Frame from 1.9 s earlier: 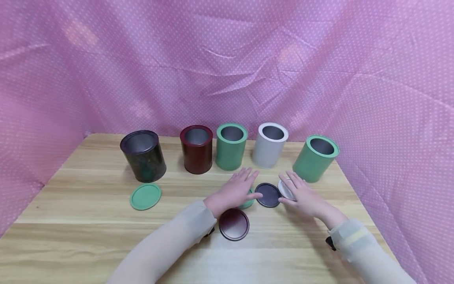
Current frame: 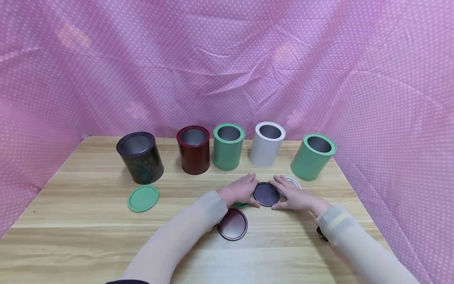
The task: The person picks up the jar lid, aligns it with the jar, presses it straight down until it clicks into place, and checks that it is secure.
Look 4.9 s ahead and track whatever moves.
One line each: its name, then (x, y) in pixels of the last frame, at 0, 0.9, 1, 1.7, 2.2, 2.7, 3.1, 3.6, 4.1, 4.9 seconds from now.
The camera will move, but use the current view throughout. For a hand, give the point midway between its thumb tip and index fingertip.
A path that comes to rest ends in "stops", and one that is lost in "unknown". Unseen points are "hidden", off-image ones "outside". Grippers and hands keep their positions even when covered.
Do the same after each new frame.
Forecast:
dark purple round lid: (266, 194) (266, 194) (266, 192) (265, 181) (261, 173) (248, 165) (233, 156) (206, 145) (178, 139) (147, 137)
left hand: (256, 192) (257, 193) (256, 192) (257, 179) (251, 173) (237, 165) (222, 157) (195, 147) (167, 140) (135, 139)
right hand: (268, 194) (267, 193) (266, 192) (265, 181) (262, 173) (249, 164) (235, 154) (209, 144) (184, 137) (153, 134)

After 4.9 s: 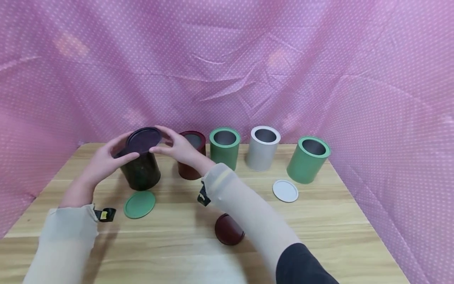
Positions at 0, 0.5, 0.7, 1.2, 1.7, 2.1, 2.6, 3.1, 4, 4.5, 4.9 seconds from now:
dark purple round lid: (144, 140) (133, 145) (131, 145) (132, 147) stops
left hand: (132, 143) (121, 145) (118, 145) (119, 147) stops
right hand: (150, 138) (140, 141) (138, 142) (136, 144) (138, 146) stops

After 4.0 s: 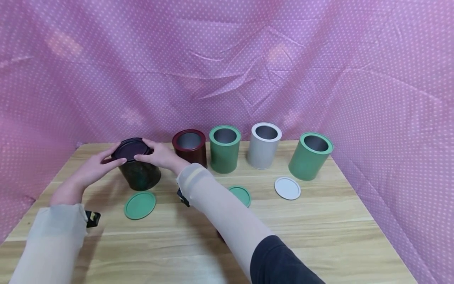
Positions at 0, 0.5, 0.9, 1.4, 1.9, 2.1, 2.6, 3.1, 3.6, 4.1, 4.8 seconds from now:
left hand: (120, 150) (120, 150) (120, 152) (120, 145) (141, 143) (151, 147) (179, 164) (200, 179) (213, 194) (221, 209) (223, 222)
right hand: (136, 147) (136, 147) (137, 149) (142, 148) (150, 156) (161, 162) (189, 175) (213, 184) (226, 194) (232, 210) (236, 222)

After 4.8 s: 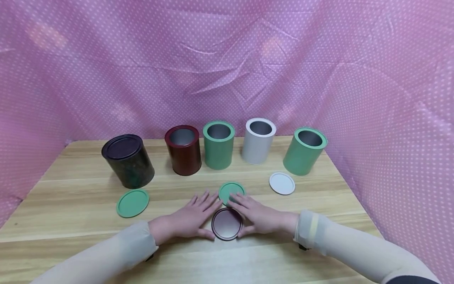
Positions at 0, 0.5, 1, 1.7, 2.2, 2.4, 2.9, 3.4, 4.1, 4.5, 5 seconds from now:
dark red round lid: (227, 224) (227, 224) (227, 224) (232, 229) (232, 228) (233, 229) (232, 228) (231, 225) (230, 219) (229, 211) (226, 206)
left hand: (217, 219) (215, 222) (218, 221) (218, 222) (218, 223) (218, 223) (218, 222) (218, 218) (217, 214) (215, 207) (211, 199)

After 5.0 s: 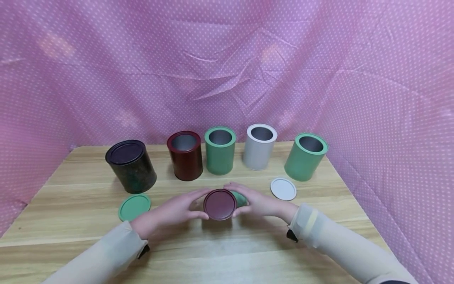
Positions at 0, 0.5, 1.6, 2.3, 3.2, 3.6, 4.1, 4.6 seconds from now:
dark red round lid: (220, 204) (215, 193) (199, 169) (189, 154) (186, 141) (186, 137) (183, 134) (182, 135)
left hand: (210, 202) (202, 192) (186, 168) (176, 153) (176, 140) (176, 137) (174, 134) (172, 134)
right hand: (224, 201) (221, 189) (205, 167) (196, 152) (193, 138) (191, 135) (188, 132) (187, 132)

